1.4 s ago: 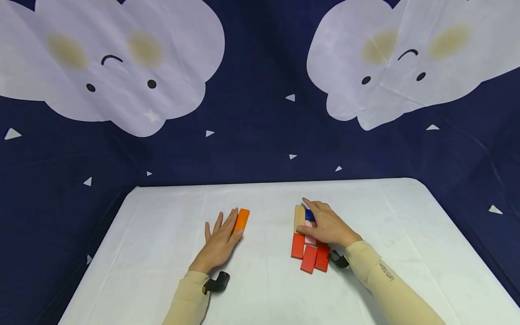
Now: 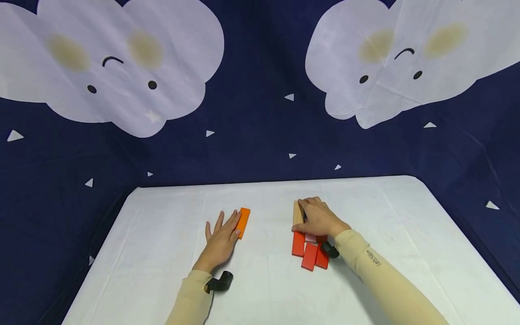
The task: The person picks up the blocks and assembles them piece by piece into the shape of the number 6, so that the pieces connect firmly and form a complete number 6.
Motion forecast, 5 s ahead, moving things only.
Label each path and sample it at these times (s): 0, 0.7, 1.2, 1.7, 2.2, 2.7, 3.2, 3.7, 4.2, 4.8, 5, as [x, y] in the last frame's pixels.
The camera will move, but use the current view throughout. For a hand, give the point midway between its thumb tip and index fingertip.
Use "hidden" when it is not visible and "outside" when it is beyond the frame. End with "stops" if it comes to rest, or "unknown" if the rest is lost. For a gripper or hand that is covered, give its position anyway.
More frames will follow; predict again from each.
natural wood block: [297, 213] [297, 208] [292, 206] [285, 204] [276, 200] [267, 197] [259, 194] [254, 194] stops
right hand: [297, 215] [298, 208] [291, 207] [284, 205] [275, 200] [266, 197] [258, 194] [253, 195] stops

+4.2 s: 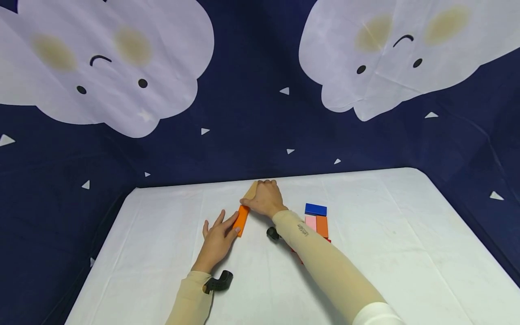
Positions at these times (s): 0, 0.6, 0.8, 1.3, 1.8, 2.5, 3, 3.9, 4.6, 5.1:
right hand: [250, 194] [250, 195] [250, 195] [254, 192] [254, 192] [269, 183] [288, 194] [295, 239] [295, 242] [292, 242]

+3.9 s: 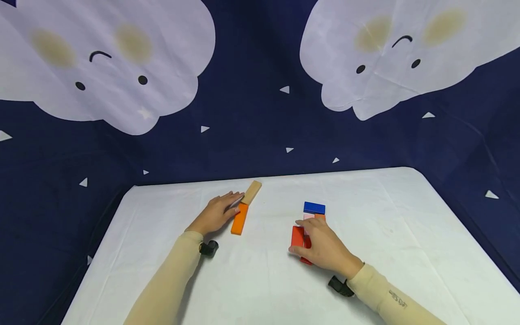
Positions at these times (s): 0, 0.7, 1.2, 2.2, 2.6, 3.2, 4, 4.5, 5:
red block: [297, 237] [296, 238] [293, 239] [277, 240] [266, 245] [251, 249] [238, 247] stops
right hand: [294, 237] [294, 240] [291, 240] [275, 242] [264, 246] [248, 250] [234, 248] stops

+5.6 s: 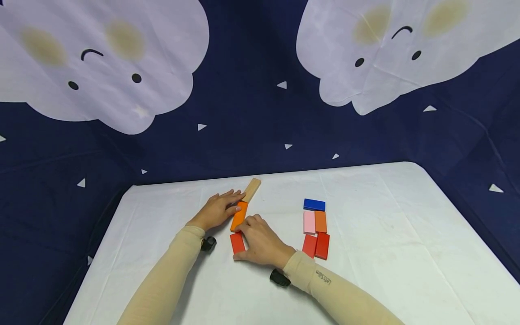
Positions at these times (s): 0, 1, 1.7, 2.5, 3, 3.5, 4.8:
red block: [310, 246] [310, 246] [310, 246] [310, 246] [309, 249] [305, 252] [296, 252]
right hand: [234, 245] [253, 236] [285, 237] [312, 247] [312, 250] [306, 252] [296, 253]

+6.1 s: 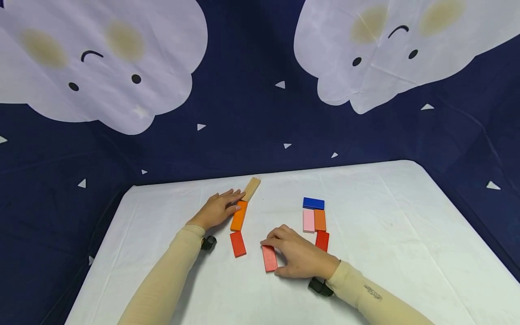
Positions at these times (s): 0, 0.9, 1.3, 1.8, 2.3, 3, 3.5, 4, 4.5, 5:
red block: [269, 258] [259, 265] [258, 263] [259, 264] [257, 263] stops
right hand: [268, 259] [259, 265] [255, 264] [257, 267] [257, 266] [260, 262] [263, 259] [290, 248] [314, 240] [326, 235]

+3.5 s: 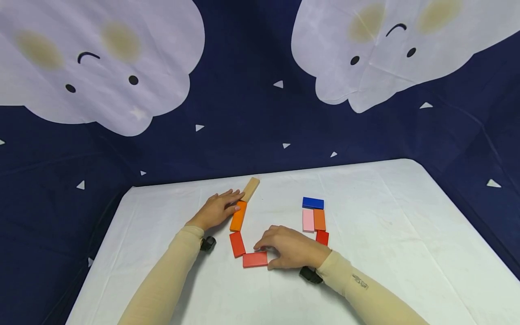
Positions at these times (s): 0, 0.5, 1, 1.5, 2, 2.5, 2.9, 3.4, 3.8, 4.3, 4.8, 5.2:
red block: [322, 239] [322, 239] [322, 239] [322, 239] [321, 243] [323, 244] [327, 252] [325, 254] [322, 252] [313, 248] [303, 247] [295, 246]
right hand: [262, 259] [289, 248] [314, 240] [325, 234] [323, 240] [323, 244] [323, 253] [324, 256] [321, 254] [311, 250] [302, 249] [295, 249]

